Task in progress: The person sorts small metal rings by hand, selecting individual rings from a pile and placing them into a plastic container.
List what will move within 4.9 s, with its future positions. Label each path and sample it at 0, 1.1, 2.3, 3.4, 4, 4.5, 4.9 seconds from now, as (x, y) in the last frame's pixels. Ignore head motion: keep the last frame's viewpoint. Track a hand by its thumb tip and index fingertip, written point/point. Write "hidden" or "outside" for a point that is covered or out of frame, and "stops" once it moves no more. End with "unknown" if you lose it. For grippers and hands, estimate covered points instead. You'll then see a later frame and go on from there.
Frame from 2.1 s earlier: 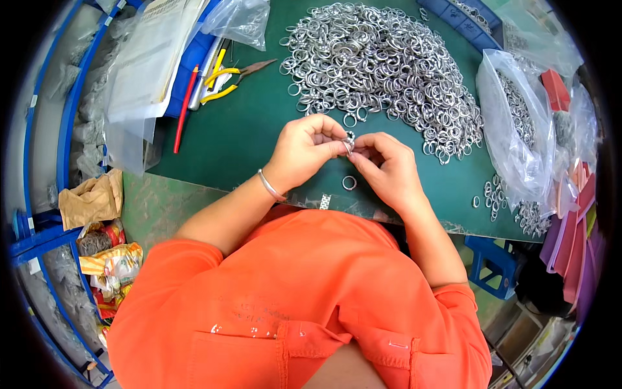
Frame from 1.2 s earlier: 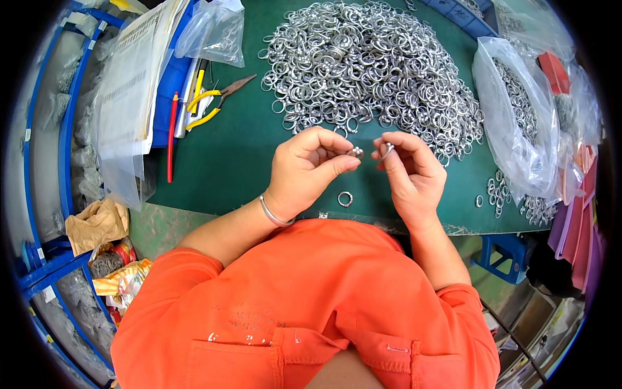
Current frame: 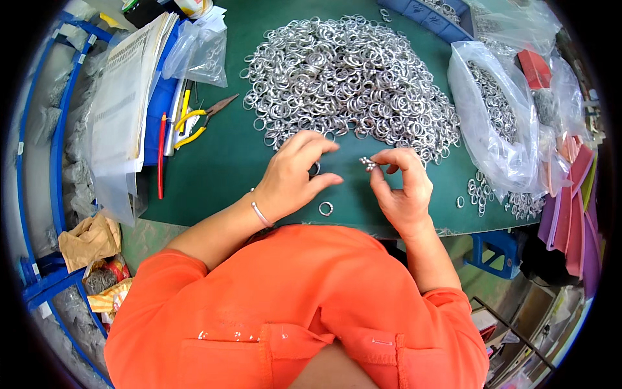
silver metal ring: hidden (317, 139) (317, 139) (317, 139) (317, 139) (330, 139) (343, 151)
silver metal ring: hidden hidden hidden hidden hidden (325, 148) (335, 160)
left hand: (334, 176)/(335, 155) (296, 153)/(295, 142) (308, 157)/(306, 146) (317, 169)/(315, 163) (308, 157)/(304, 154) (324, 156)/(319, 148) (329, 155)/(331, 149)
right hand: (375, 167)/(382, 156) (450, 18)/(456, 11) (340, 145)/(333, 138) (451, 46)/(436, 33) (467, 13)/(465, 6) (341, 142)/(355, 143) (352, 146)/(351, 140)

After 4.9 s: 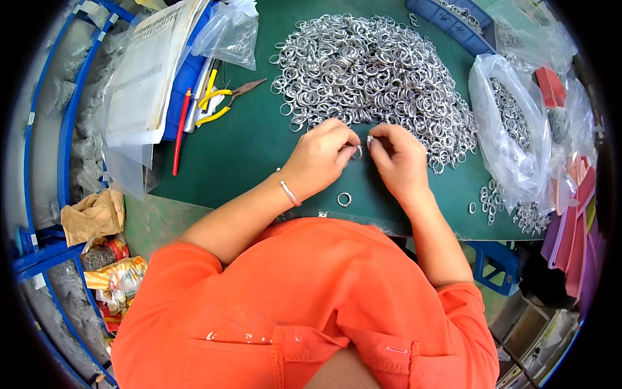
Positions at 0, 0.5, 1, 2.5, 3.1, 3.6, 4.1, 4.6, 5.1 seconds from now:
silver metal ring: (370, 141) (484, 133) hidden hidden hidden hidden hidden hidden hidden
silver metal ring: (357, 152) (341, 161) (341, 161) hidden hidden hidden hidden hidden hidden
silver metal ring: hidden hidden hidden (375, 145) (392, 159) (386, 161) (392, 161) hidden hidden
left hand: (352, 147)/(354, 141) (339, 138)/(339, 133) (348, 148)/(346, 139) (362, 146)/(364, 136) (364, 155)/(367, 148) (368, 161)/(371, 155) (367, 158)/(371, 154) (367, 155)/(368, 144) (369, 152)/(372, 145)
right hand: (375, 140)/(374, 134) (481, 141)/(484, 133) (368, 120)/(372, 115) (384, 144)/(386, 137) (393, 155)/(388, 146) (387, 159)/(383, 150) (396, 156)/(393, 147) (403, 144)/(402, 136) (384, 160)/(384, 153)

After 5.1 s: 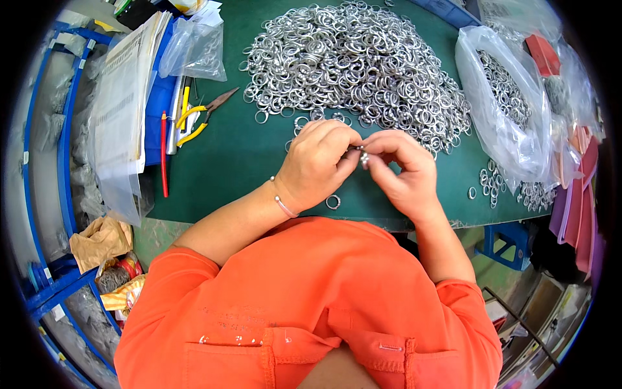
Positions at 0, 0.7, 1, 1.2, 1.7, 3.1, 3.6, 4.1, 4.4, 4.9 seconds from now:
silver metal ring: hidden hidden hidden hidden (352, 138) (355, 144) (467, 121) (441, 135) (469, 127) hidden
left hand: (354, 150)/(355, 144) (331, 130)/(329, 123) (326, 138)/(324, 130) (328, 140)/(326, 133) (334, 133)/(336, 124) (327, 144)/(318, 140) (318, 138)/(313, 132) (319, 143)/(318, 131) stops
right hand: (370, 157)/(369, 150) (350, 125)/(351, 116) (339, 136)/(336, 123) (343, 144)/(342, 124) (359, 136)/(356, 129) (355, 146)/(355, 138) (464, 122)/(467, 110) (440, 134)/(436, 123) (466, 131)/(466, 114) (338, 152)/(339, 144)

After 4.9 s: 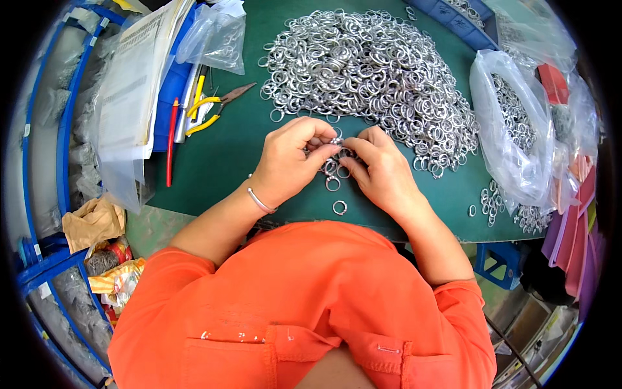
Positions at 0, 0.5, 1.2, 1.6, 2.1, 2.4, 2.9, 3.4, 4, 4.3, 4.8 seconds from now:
silver metal ring: (336, 141) (353, 156) (364, 155) (368, 152) (373, 158) (377, 166) hidden hidden hidden hidden hidden
silver metal ring: hidden hidden (356, 144) (357, 144) (364, 156) (369, 164) hidden hidden hidden hidden hidden
silver metal ring: hidden hidden (358, 173) (358, 173) (358, 173) (358, 173) (358, 173) (370, 177) (422, 161) hidden hidden
silver metal ring: hidden hidden hidden hidden hidden hidden (336, 151) (353, 160) (363, 170) (363, 166) hidden
left hand: (336, 148)/(331, 134) (346, 152)/(347, 146) (349, 149)/(353, 139) (349, 142)/(350, 138) (358, 162)/(365, 127) (364, 171)/(372, 136) (334, 158)/(337, 145) (346, 162)/(345, 152) (356, 173)/(354, 156) (357, 174)/(357, 158) (191, 25)/(197, 20)
right hand: (350, 160)/(352, 151) (371, 149)/(363, 138) (529, 143)/(534, 129) (373, 159)/(373, 148) (374, 163)/(384, 144) (379, 167)/(383, 155) (457, 147)/(460, 130) (369, 175)/(370, 160) (428, 160)/(433, 149) (531, 146)/(534, 137) (463, 161)/(465, 153)

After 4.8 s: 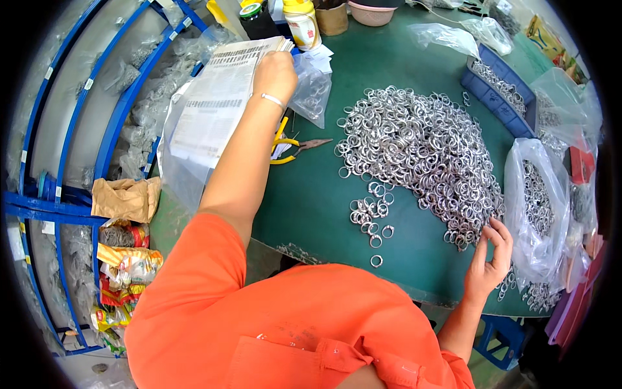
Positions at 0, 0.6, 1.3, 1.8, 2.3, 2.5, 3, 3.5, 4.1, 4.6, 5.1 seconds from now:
silver metal ring: (388, 231) (389, 228) (406, 240) (547, 226) hidden hidden hidden hidden hidden hidden hidden
silver metal ring: hidden (385, 210) (394, 223) (387, 227) (397, 223) (400, 226) (483, 227) hidden hidden hidden hidden
silver metal ring: hidden hidden hidden hidden hidden hidden hidden hidden (409, 220) (553, 218) hidden
left hand: (284, 65)/(290, 61) (379, 214)/(382, 205) (389, 222)/(392, 216) (362, 202)/(361, 199) (377, 205)/(379, 201) (378, 215)/(381, 203) (378, 211)/(380, 199) (381, 200)/(382, 192) (383, 205)/(389, 186) (366, 193)/(368, 186) (361, 206)/(362, 195)
right hand: (485, 236)/(488, 229) (395, 230)/(398, 223) (402, 237)/(408, 229) (538, 225)/(543, 219) (394, 227)/(398, 220) (401, 225)/(403, 217) (489, 226)/(491, 219) (404, 205)/(395, 195) (407, 219)/(408, 212) (545, 221)/(550, 215) (391, 206)/(384, 195)

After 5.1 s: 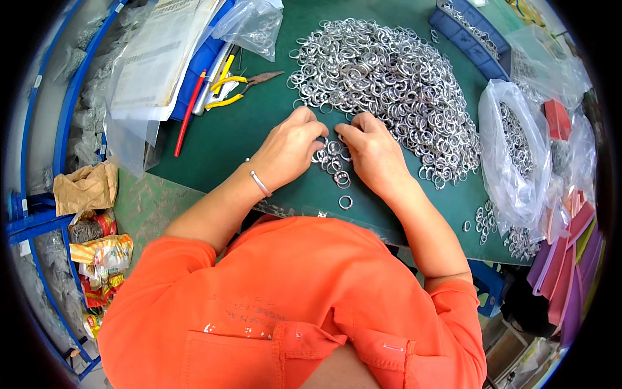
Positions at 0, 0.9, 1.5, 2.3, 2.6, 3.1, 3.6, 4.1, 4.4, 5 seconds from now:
silver metal ring: hidden (314, 129) (347, 149) (349, 155) (354, 154) hidden hidden hidden hidden hidden
silver metal ring: hidden (329, 150) (356, 152) (493, 155) hidden hidden hidden hidden hidden hidden
silver metal ring: hidden hidden (342, 125) (341, 128) (345, 139) (356, 138) hidden hidden hidden hidden
silver metal ring: hidden hidden hidden hidden hidden (341, 180) (381, 180) (397, 190) (397, 197) (397, 199)
left hand: (321, 145)/(322, 132) (314, 131)/(315, 121) (344, 157)/(340, 148) (335, 134)/(335, 128) (337, 134)/(344, 123) (346, 138)/(347, 133) outside outside outside (399, 2)/outside
right hand: (356, 143)/(346, 130) (337, 150)/(336, 139) (357, 150)/(352, 142) (483, 148)/(483, 131) (363, 163)/(359, 156) (354, 187)/(352, 178) (386, 179)/(388, 174) (404, 189)/(407, 186) (403, 198)/(408, 193) (400, 199)/(406, 194)

